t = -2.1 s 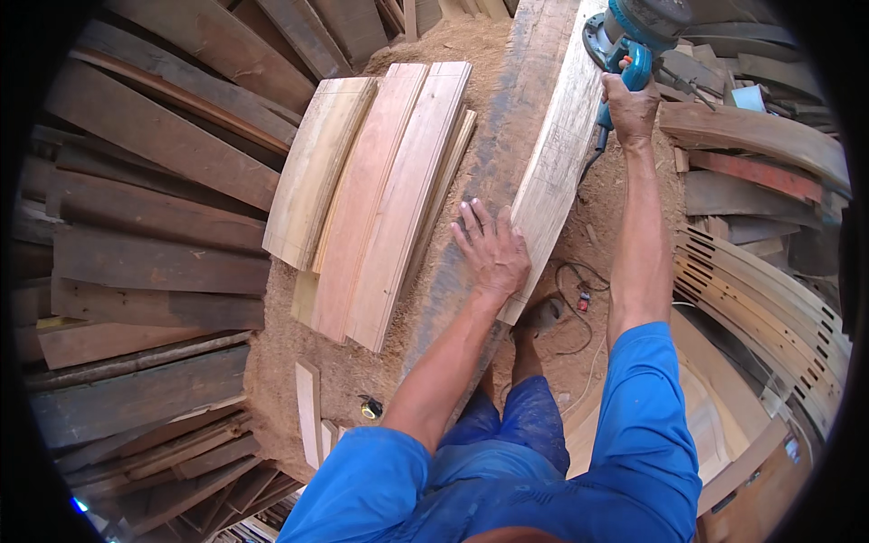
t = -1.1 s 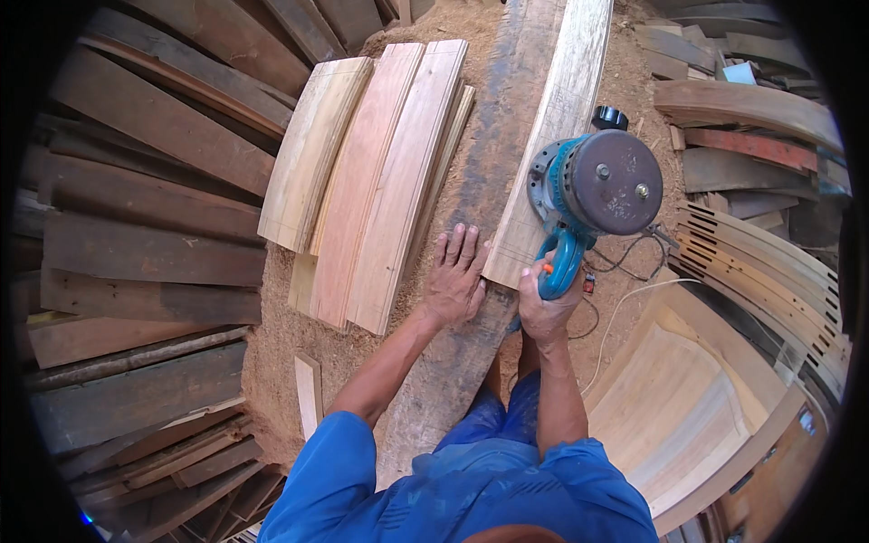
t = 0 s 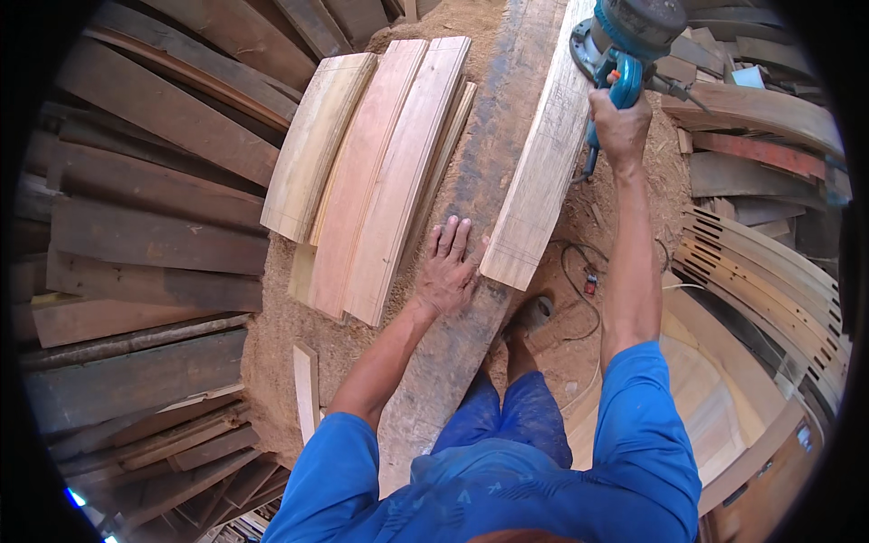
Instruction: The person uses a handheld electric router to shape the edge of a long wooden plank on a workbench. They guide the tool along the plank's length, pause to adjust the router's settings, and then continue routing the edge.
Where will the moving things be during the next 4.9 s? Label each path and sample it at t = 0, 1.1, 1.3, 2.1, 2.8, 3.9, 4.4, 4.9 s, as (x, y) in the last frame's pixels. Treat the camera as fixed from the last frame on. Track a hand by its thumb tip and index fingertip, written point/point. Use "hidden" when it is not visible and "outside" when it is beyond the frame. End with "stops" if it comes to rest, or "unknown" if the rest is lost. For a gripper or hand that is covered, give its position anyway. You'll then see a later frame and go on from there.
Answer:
teal electric router with wooden guide fence: (626, 34) (573, 221) (585, 199) (615, 72) (535, 294) (622, 76) (558, 258) (559, 251)
left hand: (477, 274)/(484, 236) (484, 260)/(490, 225) stops
right hand: (596, 93)/(607, 78) (504, 302)/(524, 288) (515, 282)/(535, 267) (582, 123)/(597, 103) (473, 364)/(485, 354) (581, 135)/(595, 115) (496, 334)/(513, 323) (493, 324)/(509, 315)

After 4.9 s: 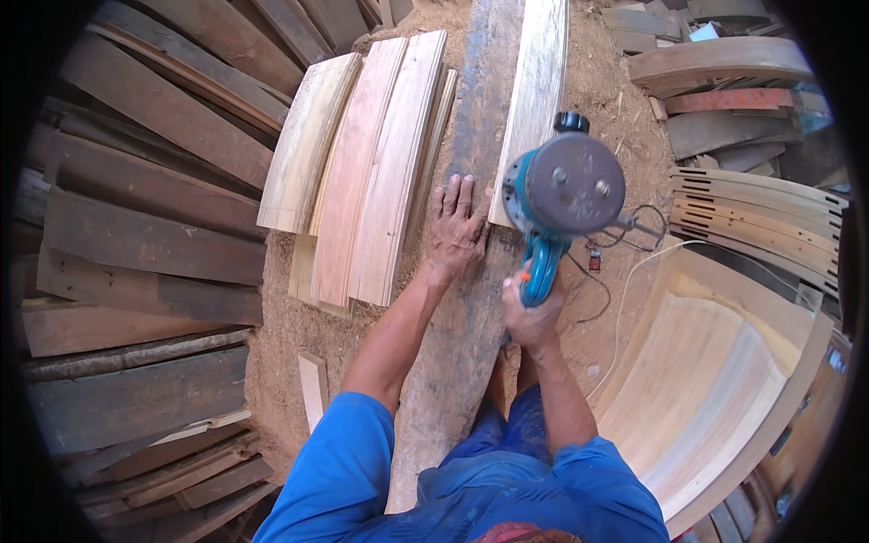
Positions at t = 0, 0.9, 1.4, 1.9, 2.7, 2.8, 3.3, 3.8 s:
teal electric router with wooden guide fence: (562, 190) (549, 247) (577, 87) outside (648, 37) (661, 96) (676, 294) (668, 333)
long pale wooden plank: (538, 79) (538, 79) (538, 79) (543, 24) (548, 24) (549, 27) (553, 59) (519, 63)
left hand: (484, 226)/(489, 190) (482, 223)/(488, 189) (481, 211)/(486, 181) (515, 128)/(503, 126) (512, 126)/(490, 126) (519, 120)/(487, 117) (540, 113)/(485, 78) (495, 143)/(472, 104)
right hand: (511, 278)/(525, 266) (502, 324)/(515, 314) (541, 172)/(552, 154) (555, 14)/(562, 3) (647, 44)/(647, 48) (661, 101)/(662, 107) (678, 297)/(677, 304) (677, 344)/(674, 349)

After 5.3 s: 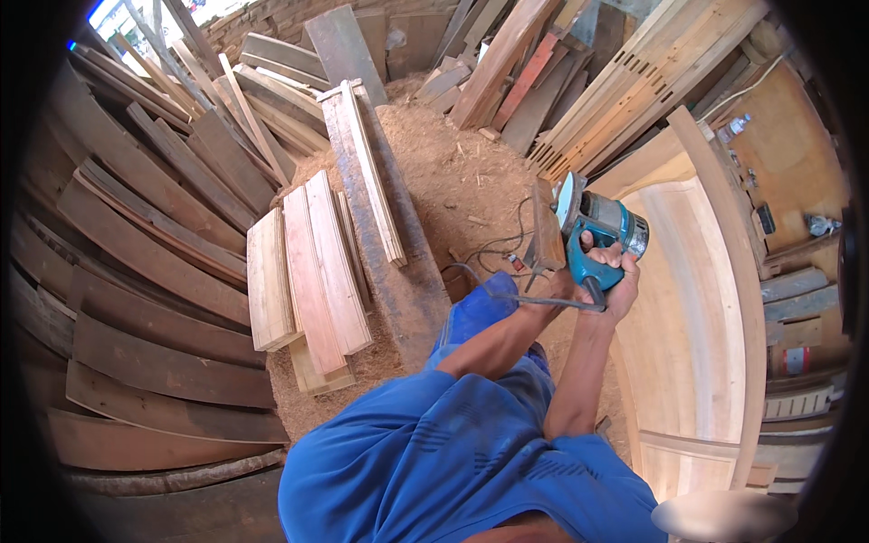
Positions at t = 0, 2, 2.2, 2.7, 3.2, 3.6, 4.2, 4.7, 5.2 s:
teal electric router with wooden guide fence: (599, 228) (508, 366) (517, 364) (532, 374) (533, 370) (537, 375) (514, 336) (467, 336) (474, 330)
left hand: (577, 277)/(587, 284) (491, 335)/(492, 343) (499, 342)/(498, 349) (528, 351)/(518, 354) (527, 347)/(527, 343) (534, 357)/(537, 339) (516, 325)/(511, 309) (454, 332)/(441, 304) (462, 322)/(456, 296)
right hand: (627, 254)/(620, 255) (590, 348)/(569, 358) (596, 349)/(576, 358) (603, 351)/(587, 368) (608, 359)/(591, 371) (602, 357)/(585, 365) (580, 323)/(563, 324) (513, 317)/(504, 312) (507, 336)/(506, 303)

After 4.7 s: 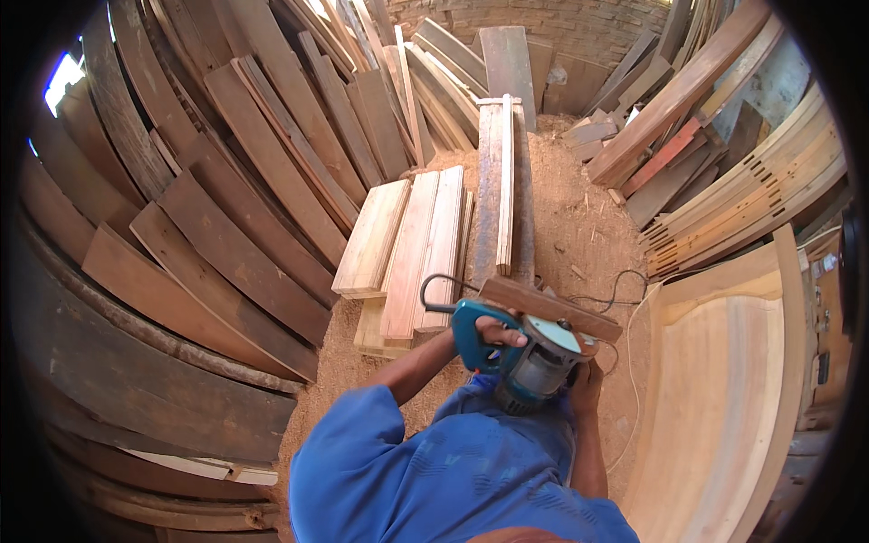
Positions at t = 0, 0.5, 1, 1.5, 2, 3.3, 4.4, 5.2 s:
left hand: (527, 347)/(524, 321) (538, 342)/(540, 320) (539, 346)/(547, 321) (541, 351)/(551, 326) (543, 349)/(549, 325) (530, 333)/(533, 308) (540, 344)/(545, 322) (545, 375)/(567, 347)
right hand: (581, 361)/(574, 354) (567, 376)/(580, 346) (563, 377)/(580, 338) (566, 375)/(583, 336) (558, 376)/(571, 338) (597, 367)/(601, 358) (630, 356)/(631, 348) (631, 310)/(622, 310)

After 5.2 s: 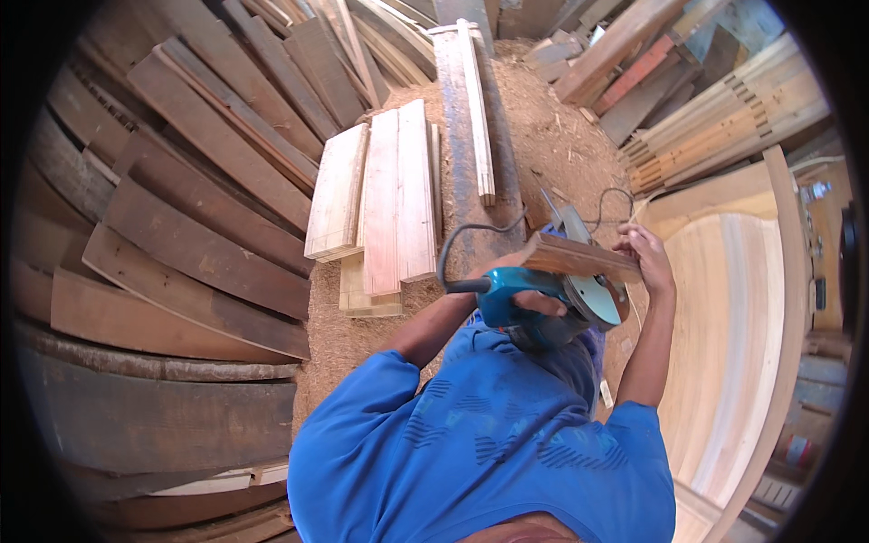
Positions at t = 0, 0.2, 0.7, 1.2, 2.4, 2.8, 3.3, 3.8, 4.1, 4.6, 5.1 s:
teal electric router with wooden guide fence: (557, 299) (556, 304) (545, 292) (540, 290) (542, 296) (541, 297) (541, 306) (536, 299) (534, 296) (534, 280) (535, 281)
long pale wooden plank: (477, 106) (477, 106) (477, 106) (477, 106) (480, 118) (482, 120) (470, 115) (474, 123) (479, 144) (485, 128) (485, 128)
left hand: (558, 313)/(576, 278) (544, 311)/(557, 285) (529, 277)/(537, 250) (476, 255)/(479, 257) (494, 214)/(474, 192) (497, 227)/(463, 192) (488, 220)/(471, 199) (484, 233)/(457, 206) (481, 267)/(485, 256) (509, 253)/(519, 240) (527, 257)/(527, 242)
right hand: (633, 230)/(622, 231) (621, 233)/(612, 239) (608, 228)/(604, 237) (603, 234)/(614, 249) (606, 245)/(616, 263) (608, 248)/(617, 262) (612, 249)/(624, 266) (608, 249)/(615, 262) (601, 236)/(607, 248) (584, 217)/(590, 224) (566, 234)/(577, 228)

